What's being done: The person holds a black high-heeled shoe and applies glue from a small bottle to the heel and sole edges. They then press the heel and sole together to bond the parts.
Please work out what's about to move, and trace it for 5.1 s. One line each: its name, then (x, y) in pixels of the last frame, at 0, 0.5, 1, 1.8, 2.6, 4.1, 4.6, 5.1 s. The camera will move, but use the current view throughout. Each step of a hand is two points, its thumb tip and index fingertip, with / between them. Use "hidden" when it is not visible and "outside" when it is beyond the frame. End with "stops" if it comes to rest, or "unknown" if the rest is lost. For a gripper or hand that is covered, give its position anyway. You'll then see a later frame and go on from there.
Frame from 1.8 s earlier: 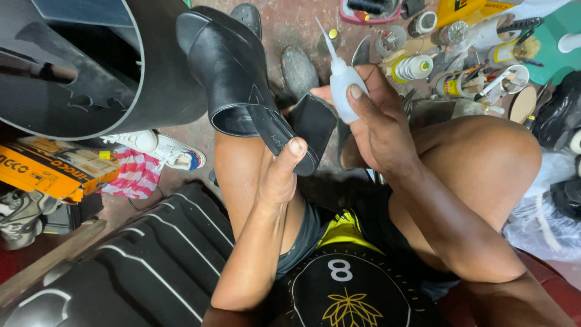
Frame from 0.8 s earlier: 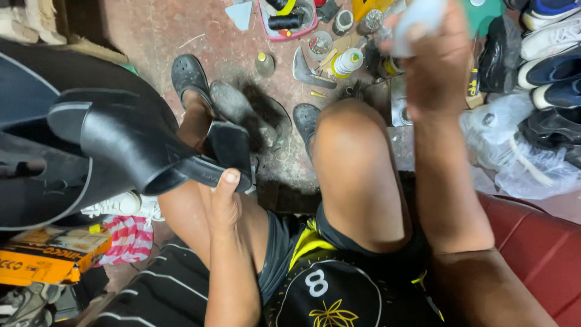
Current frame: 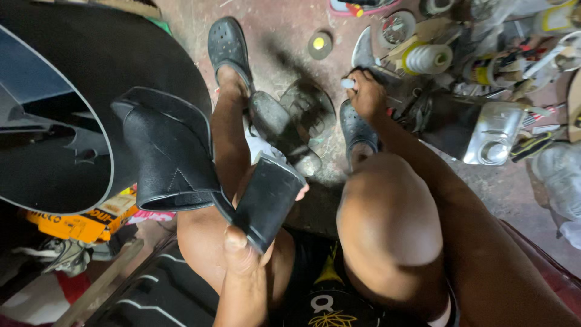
black high-heeled mule shoe: (200, 168) (200, 177) (217, 240) (209, 270) (225, 277) (210, 275) (259, 253) (281, 301)
left hand: (232, 239)/(268, 164) (234, 265)/(275, 167) outside/(300, 207) outside/(295, 228) outside/(307, 244) outside/(292, 225) (325, 309)/(327, 243) outside
right hand: (348, 89)/(350, 77) (366, 89)/(369, 78) outside/(359, 307) (287, 321)/(305, 272) outside/(307, 280) outside/(331, 251) outside/(375, 225) outside/(407, 263)

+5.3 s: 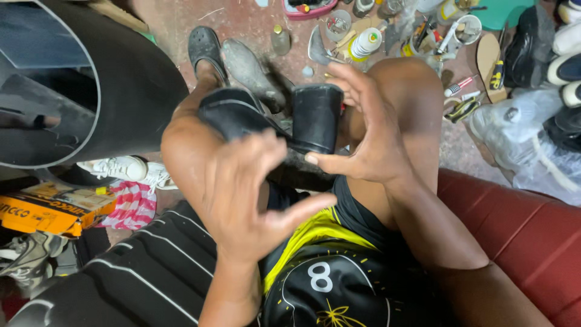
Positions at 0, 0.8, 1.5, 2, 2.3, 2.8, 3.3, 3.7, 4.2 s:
black high-heeled mule shoe: (271, 120) (290, 142) (295, 148) (299, 149) (289, 153) (282, 155) (296, 148) (72, 219) (194, 159)
left hand: (335, 196)/(279, 143) (294, 162)/(283, 98) (297, 156)/(290, 98) (308, 175)/(288, 103) (280, 185)/(282, 102) (269, 191)/(275, 100) (306, 171)/(267, 100) (21, 271)/(8, 170) (174, 144)/(168, 138)
right hand: (310, 157)/(338, 67) (307, 173)/(309, 84) (303, 171)/(302, 92) (317, 174)/(308, 95) (293, 191)/(301, 95) (284, 188)/(293, 102) (304, 177)/(307, 89) (348, 111)/(333, 72) (295, 125)/(294, 95)

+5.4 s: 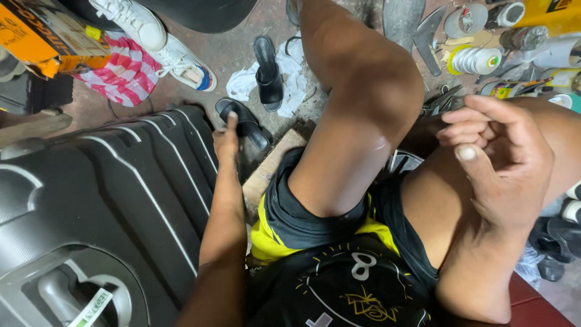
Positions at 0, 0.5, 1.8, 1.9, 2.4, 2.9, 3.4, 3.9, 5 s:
black high-heeled mule shoe: (243, 124) (242, 126) (477, 67) (481, 72) (497, 93) outside outside outside (370, 56)
small translucent glue bottle: (417, 57) (417, 57) (417, 57) (417, 57) (417, 57) (417, 57) (417, 57) (408, 64) outside
left hand: (234, 115)/(228, 133) (256, 130)/(235, 135) (473, 140)/(454, 111) (487, 153)/(471, 111) (489, 131)/(494, 74) (505, 39)/outside outside outside (440, 111)/(433, 15)
right hand: (458, 141)/(476, 104) (451, 147)/(470, 114) (519, 207)/(566, 104) (568, 208)/(566, 108) outside (556, 127)/(550, 117) (431, 87)/(429, 86) (400, 73)/(413, 59) outside

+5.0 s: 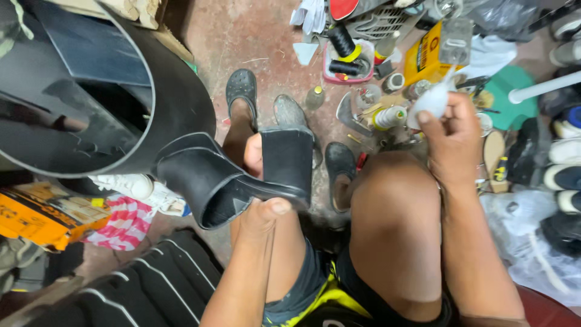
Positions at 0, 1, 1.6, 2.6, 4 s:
black high-heeled mule shoe: (234, 177) (238, 198) (249, 198) stops
small translucent glue bottle: (430, 103) (384, 173) (389, 170) stops
left hand: (280, 200)/(278, 132) (302, 237)/(294, 155) (320, 239)/(304, 156) stops
right hand: (421, 113)/(431, 101) (378, 177)/(394, 158) (379, 174)/(392, 152) (382, 170)/(396, 151) (383, 175)/(393, 156)

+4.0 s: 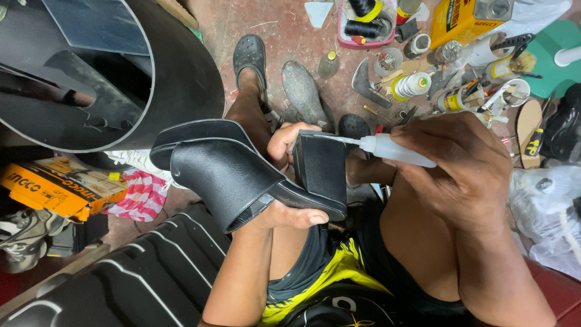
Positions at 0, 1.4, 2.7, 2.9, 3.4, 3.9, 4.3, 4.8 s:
black high-heeled mule shoe: (247, 176) (246, 173) (259, 183) (265, 187) (239, 183) (239, 166) (248, 185) (305, 163)
small translucent glue bottle: (396, 150) (417, 126) (372, 126) (375, 125) (377, 124) (382, 125) (383, 132) (415, 133)
left hand: (321, 220)/(308, 133) (323, 208)/(303, 122) (346, 188)/(309, 125) (348, 180)/(305, 116) (321, 201)/(264, 98) (272, 205)/(278, 101) (297, 216)/(288, 112) (358, 189)/(318, 89)
right hand: (392, 155)/(402, 133) (406, 139)/(431, 106) (356, 162)/(350, 107) (359, 154)/(353, 107) (366, 144)/(355, 109) (377, 146)/(361, 113) (368, 165)/(362, 111) (384, 177)/(400, 101)

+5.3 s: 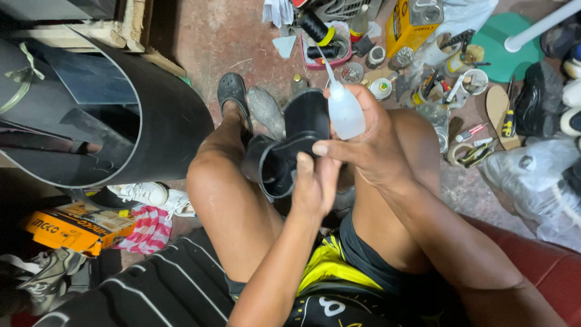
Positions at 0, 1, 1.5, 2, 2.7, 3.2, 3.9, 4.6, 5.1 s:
black high-heeled mule shoe: (289, 145) (297, 158) (292, 150) (295, 153) (296, 152) (296, 152) (296, 152) (289, 150) (287, 148)
small translucent glue bottle: (345, 111) (364, 112) (373, 116) (365, 115) (364, 116) (365, 118) (374, 115) (364, 116) (361, 117)
left hand: (299, 155)/(334, 122) (313, 189)/(292, 116) (309, 188)/(283, 113) (317, 191)/(289, 116) (317, 190)/(289, 116) (318, 190)/(290, 113) (314, 189)/(289, 117) (299, 180)/(286, 110) (298, 176)/(284, 112)
right hand: (318, 150)/(331, 97) (358, 126)/(362, 107) (364, 128)/(377, 104) (352, 127)/(365, 102) (354, 128)/(363, 102) (355, 129)/(366, 103) (358, 125)/(372, 101) (353, 127)/(365, 102) (350, 128)/(361, 102)

